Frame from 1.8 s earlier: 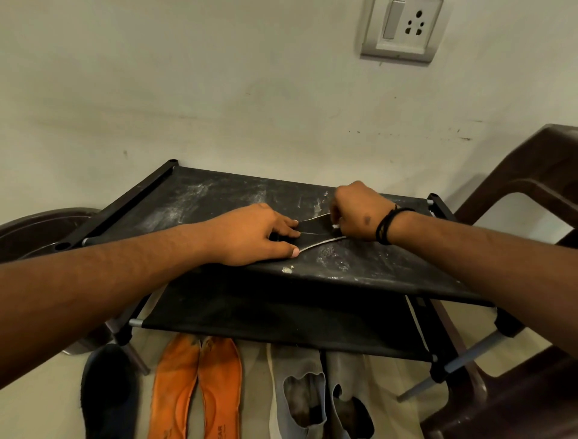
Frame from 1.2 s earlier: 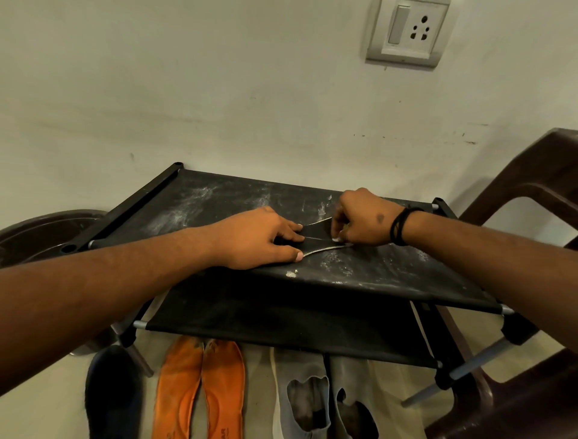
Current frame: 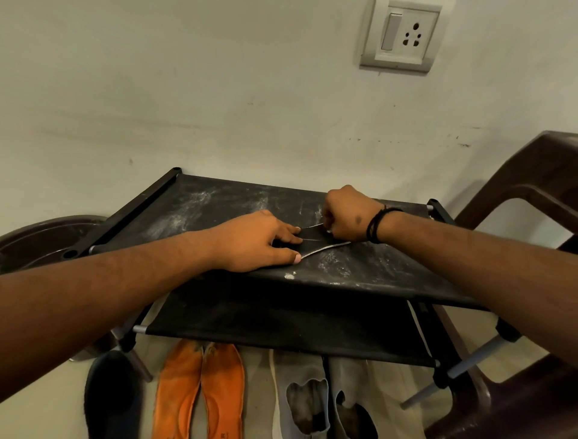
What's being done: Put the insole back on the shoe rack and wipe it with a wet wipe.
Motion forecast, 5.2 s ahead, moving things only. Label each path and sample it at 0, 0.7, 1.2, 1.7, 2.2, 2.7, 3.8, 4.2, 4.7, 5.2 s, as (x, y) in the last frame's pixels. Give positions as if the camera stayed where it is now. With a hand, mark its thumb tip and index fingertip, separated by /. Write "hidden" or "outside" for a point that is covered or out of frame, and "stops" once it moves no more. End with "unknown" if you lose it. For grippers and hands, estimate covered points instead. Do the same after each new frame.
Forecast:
crumpled white wet wipe: (327, 229) (329, 222) (317, 237) (322, 249) (332, 231) (339, 223) (334, 238) (328, 234) (319, 232) (342, 219)
right hand: (332, 224)/(329, 228) (329, 219)/(326, 221) (321, 230)/(317, 234) (324, 240)/(320, 244) (329, 230)/(326, 227) (334, 225)/(336, 222) (332, 237)/(335, 236) (329, 229)/(326, 231) (324, 230)/(321, 229) (337, 222)/(338, 219)

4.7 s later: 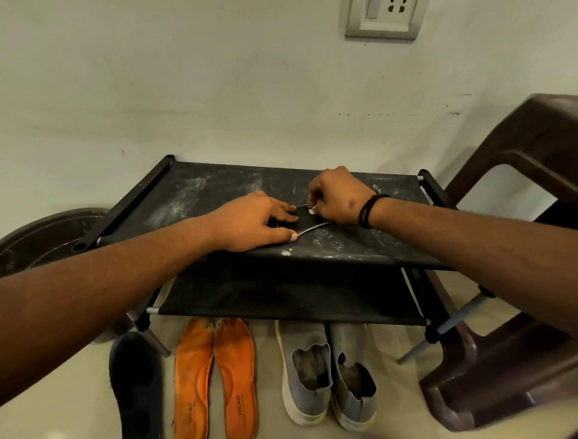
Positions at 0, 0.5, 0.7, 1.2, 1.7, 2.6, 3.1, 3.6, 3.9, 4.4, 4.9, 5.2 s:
black insole with white edge: (287, 225) (287, 224) (287, 225) (289, 225) (290, 221) (293, 215) (288, 217) stops
crumpled white wet wipe: (313, 210) (335, 196) (326, 218) (329, 214) (346, 186) (340, 189) (321, 203) (315, 204) (330, 188) (334, 192) (336, 197) (320, 204)
left hand: (295, 232)/(300, 216) (296, 232)/(302, 216) (295, 232)/(301, 216) (297, 231)/(303, 214) (297, 232)/(300, 213) (300, 230)/(293, 208) stops
right hand: (318, 207)/(315, 206) (330, 199)/(331, 196) (324, 219)/(325, 214) (330, 210)/(330, 207) (349, 188)/(341, 184) (340, 188)/(337, 183) (323, 200)/(321, 201) (319, 202)/(317, 201) (335, 187)/(332, 184) (338, 190)/(339, 190) (337, 195)/(340, 194) (322, 204)/(323, 207)

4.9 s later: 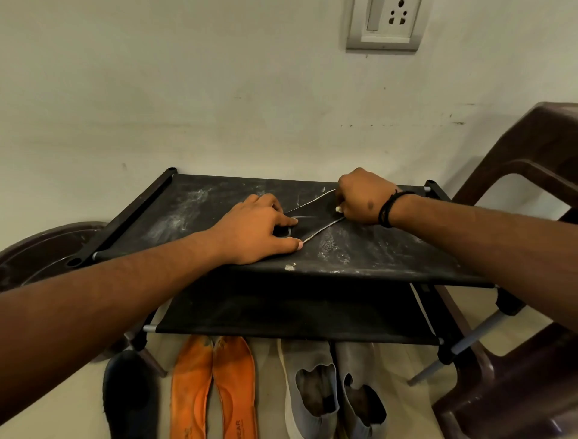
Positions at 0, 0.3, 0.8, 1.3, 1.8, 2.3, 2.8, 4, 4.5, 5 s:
crumpled white wet wipe: (340, 209) (323, 217) (326, 208) (328, 198) (327, 196) (330, 200) (322, 203) (315, 221) (325, 225) (327, 225)
right hand: (340, 207)/(344, 206) (325, 217)/(326, 219) (328, 207)/(329, 205) (329, 199)/(328, 196) (332, 196)/(329, 197) (330, 202)/(330, 199) (326, 202)/(326, 200) (312, 221)/(310, 222) (323, 223)/(324, 225) (323, 225)/(323, 228)

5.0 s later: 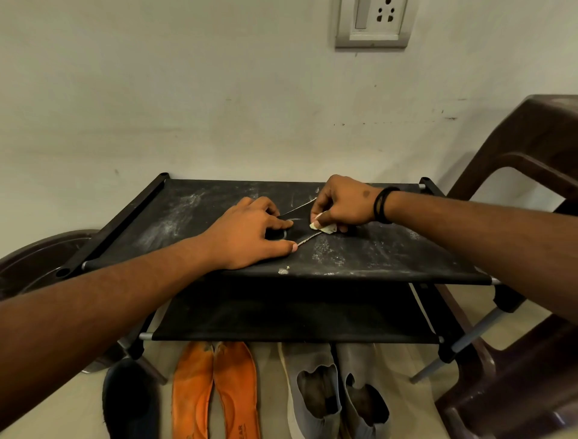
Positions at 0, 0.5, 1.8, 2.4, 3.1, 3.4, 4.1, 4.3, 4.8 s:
crumpled white wet wipe: (322, 224) (329, 226) (318, 212) (329, 203) (331, 203) (330, 207) (315, 209) (308, 213) (332, 199)
right hand: (318, 225)/(319, 228) (327, 223)/(327, 224) (316, 208)/(314, 210) (329, 199)/(328, 202) (329, 206)/(328, 207) (331, 205)/(329, 206) (314, 214)/(315, 214) (318, 206)/(316, 204) (329, 201)/(329, 201)

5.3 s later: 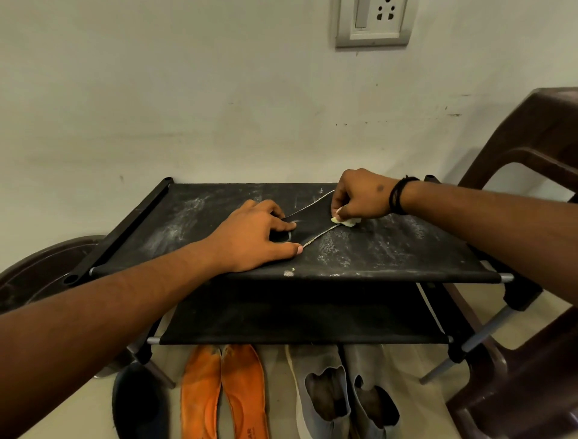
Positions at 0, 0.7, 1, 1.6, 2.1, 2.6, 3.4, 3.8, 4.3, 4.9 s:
black insole with white edge: (289, 235) (286, 234) (288, 233) (287, 235) (287, 234) (287, 234) (290, 235) (283, 220) (300, 147) (311, 207)
crumpled white wet wipe: (344, 219) (297, 223) (305, 209) (308, 227) (317, 228) (321, 209) (355, 196) (344, 183) (321, 151) (334, 195)
left hand: (303, 249)/(296, 225) (302, 248)/(294, 228) (302, 247)/(291, 228) (301, 249)/(290, 229) (299, 248)/(292, 226) (303, 250)/(293, 227) (330, 222)/(317, 198) (325, 170)/(315, 173) (259, 94)/(260, 104) (258, 199)/(251, 202)
right hand: (340, 215)/(339, 219) (295, 223)/(292, 224) (304, 208)/(303, 209) (308, 229)/(308, 230) (315, 230)/(314, 231) (320, 210)/(317, 210) (352, 190)/(351, 192) (340, 175)/(339, 175) (309, 138)/(310, 140) (331, 186)/(330, 191)

